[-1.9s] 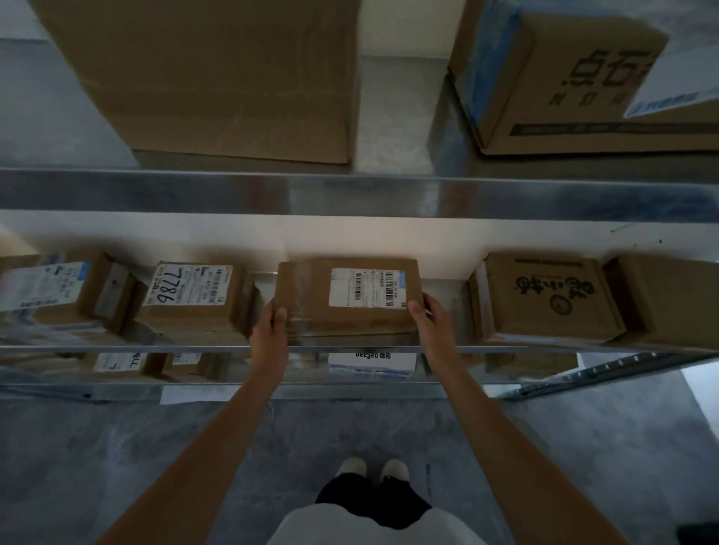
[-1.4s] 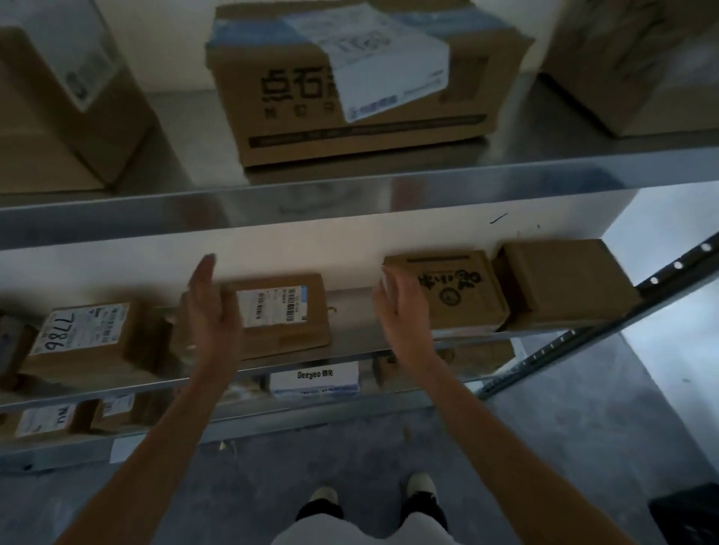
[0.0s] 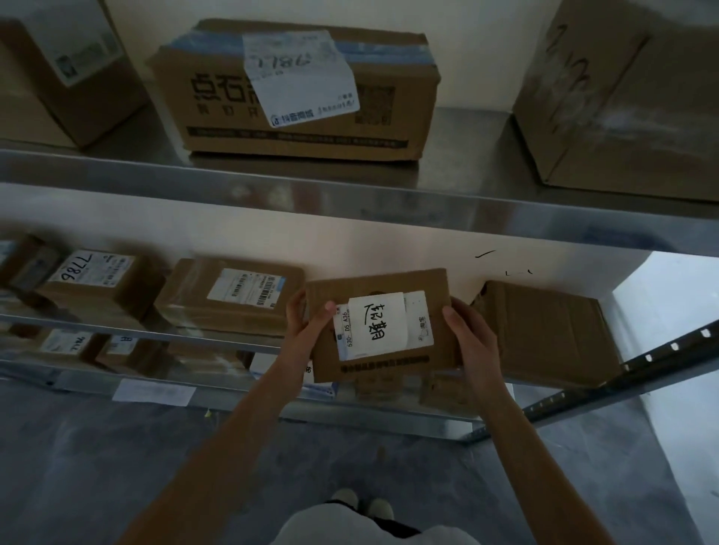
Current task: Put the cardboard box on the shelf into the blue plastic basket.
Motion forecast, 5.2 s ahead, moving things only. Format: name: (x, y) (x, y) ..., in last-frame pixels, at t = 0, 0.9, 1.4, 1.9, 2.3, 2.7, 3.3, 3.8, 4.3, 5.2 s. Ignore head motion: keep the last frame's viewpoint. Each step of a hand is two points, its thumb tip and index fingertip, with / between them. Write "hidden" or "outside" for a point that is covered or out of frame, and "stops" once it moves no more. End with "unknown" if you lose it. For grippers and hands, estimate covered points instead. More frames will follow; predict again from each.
cardboard box with black print and handwritten note: (382, 326) (383, 334) (394, 333) (419, 352) (462, 389) (573, 494) outside outside outside outside
left hand: (335, 306)/(311, 287) (348, 341)/(336, 321) (355, 340)/(348, 324) (388, 350)/(377, 339) (430, 385)/(416, 361) (558, 513)/(516, 454) outside outside outside outside
right hand: (443, 308)/(446, 298) (408, 331)/(417, 311) (428, 353)/(435, 329) (452, 375)/(456, 361) (505, 433)/(505, 407) outside/(625, 513) outside outside outside outside

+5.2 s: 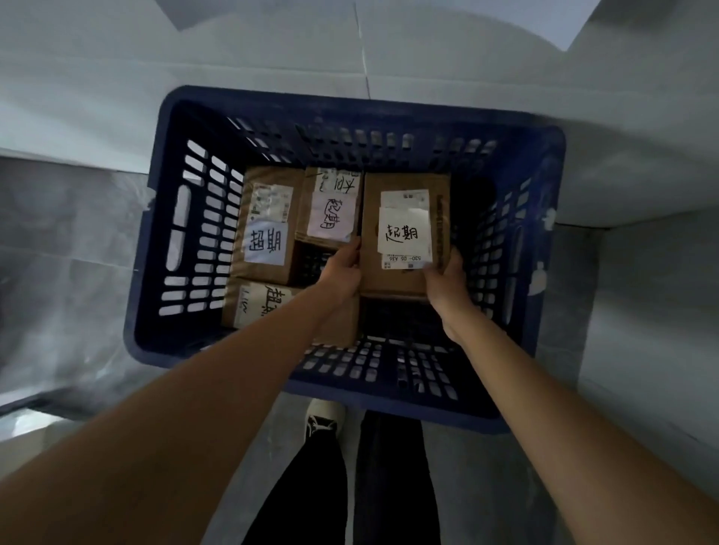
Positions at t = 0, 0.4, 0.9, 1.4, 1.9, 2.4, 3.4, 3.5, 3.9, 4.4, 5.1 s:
cardboard box with black print and handwritten note: (404, 234) (406, 235) (402, 236) (256, 382) hidden hidden hidden hidden hidden hidden hidden
left hand: (358, 276)/(360, 242) (359, 272)/(360, 239) (344, 274)/(345, 237) outside unknown
right hand: (429, 260)/(440, 242) (426, 269)/(448, 252) (415, 260)/(439, 229) outside unknown

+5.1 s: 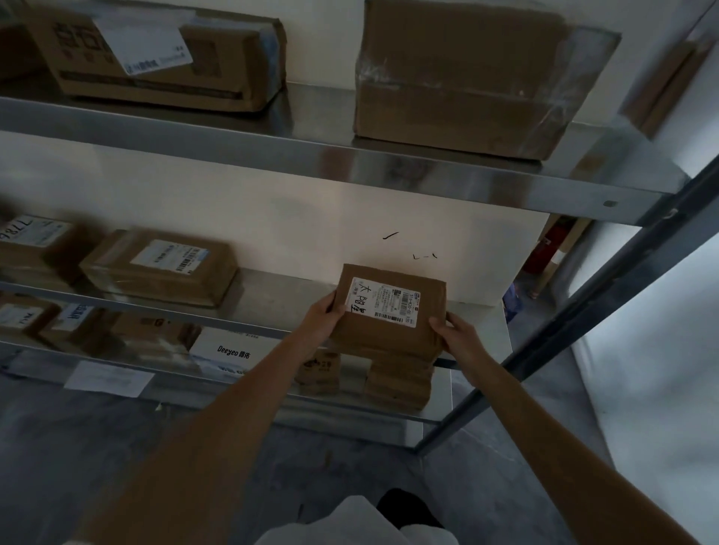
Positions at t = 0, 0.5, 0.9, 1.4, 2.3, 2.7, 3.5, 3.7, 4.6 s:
left hand: (345, 304)/(351, 293) (343, 290)/(348, 281) (343, 290)/(343, 283) (335, 283)/(300, 276) (178, 410)/(128, 380) (3, 415)/outside outside outside outside
right hand: (429, 318)/(431, 311) (432, 302)/(429, 299) (434, 305)/(432, 300) (443, 285)/(459, 277) (223, 367)/(205, 334) (56, 384)/(49, 343) outside outside outside

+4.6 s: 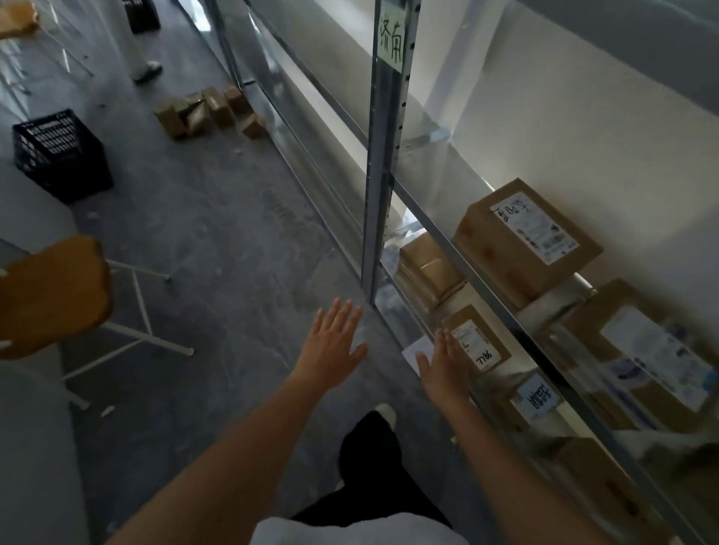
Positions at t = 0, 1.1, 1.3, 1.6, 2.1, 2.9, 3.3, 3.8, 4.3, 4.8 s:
small cardboard box with yellow-logo label and handwritten note: (431, 267) (431, 267) (431, 267) (431, 267) (423, 270) (410, 287) (393, 289) (379, 292) (382, 300) (426, 369)
left hand: (367, 340)/(356, 302) (380, 260)/(379, 249) (389, 261)/(386, 247) (400, 262)/(397, 249) (402, 243)/(409, 240) (405, 261)/(416, 258) (409, 263)/(406, 260) (375, 266)/(382, 262) (374, 272)/(385, 268) (424, 334)/(437, 323)
right hand: (420, 348)/(443, 327) (419, 292)/(436, 303) (429, 300)/(441, 310) (435, 290)/(448, 302) (448, 283)/(444, 289) (428, 298)/(432, 313) (399, 297)/(399, 319) (392, 305)/(387, 311) (393, 324)/(390, 326) (436, 401)/(428, 395)

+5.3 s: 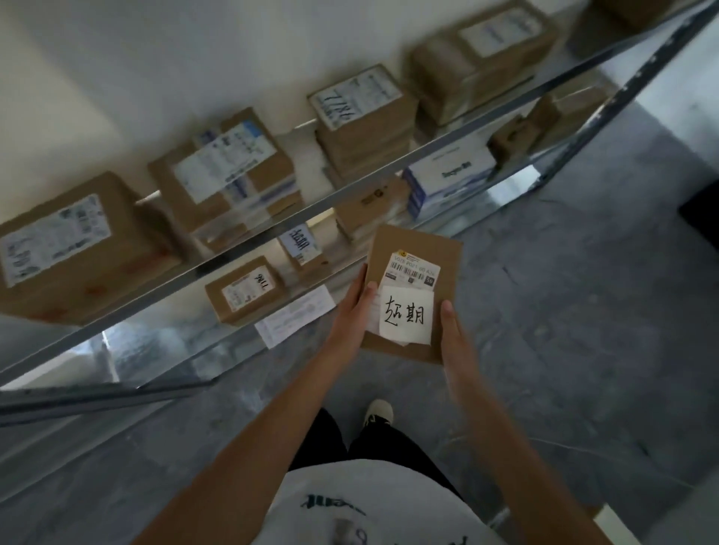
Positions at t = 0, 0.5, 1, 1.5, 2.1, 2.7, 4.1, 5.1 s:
small cardboard box with yellow-logo label and handwritten note: (410, 294) (571, 204) (713, 156) outside outside outside outside outside
left hand: (375, 283)/(371, 262) (547, 171)/(546, 164) (703, 116)/(696, 115) outside outside outside outside outside
right hand: (444, 303)/(427, 304) (609, 221)/(575, 223) outside/(718, 186) outside outside outside outside outside

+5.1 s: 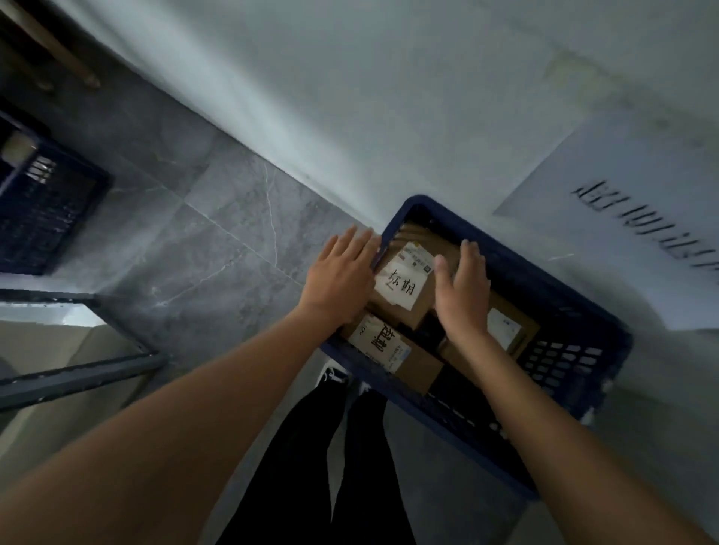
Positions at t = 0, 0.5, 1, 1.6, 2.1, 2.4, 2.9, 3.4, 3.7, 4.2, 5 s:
left hand: (370, 265)/(377, 230) outside unknown
right hand: (441, 256)/(468, 237) outside unknown

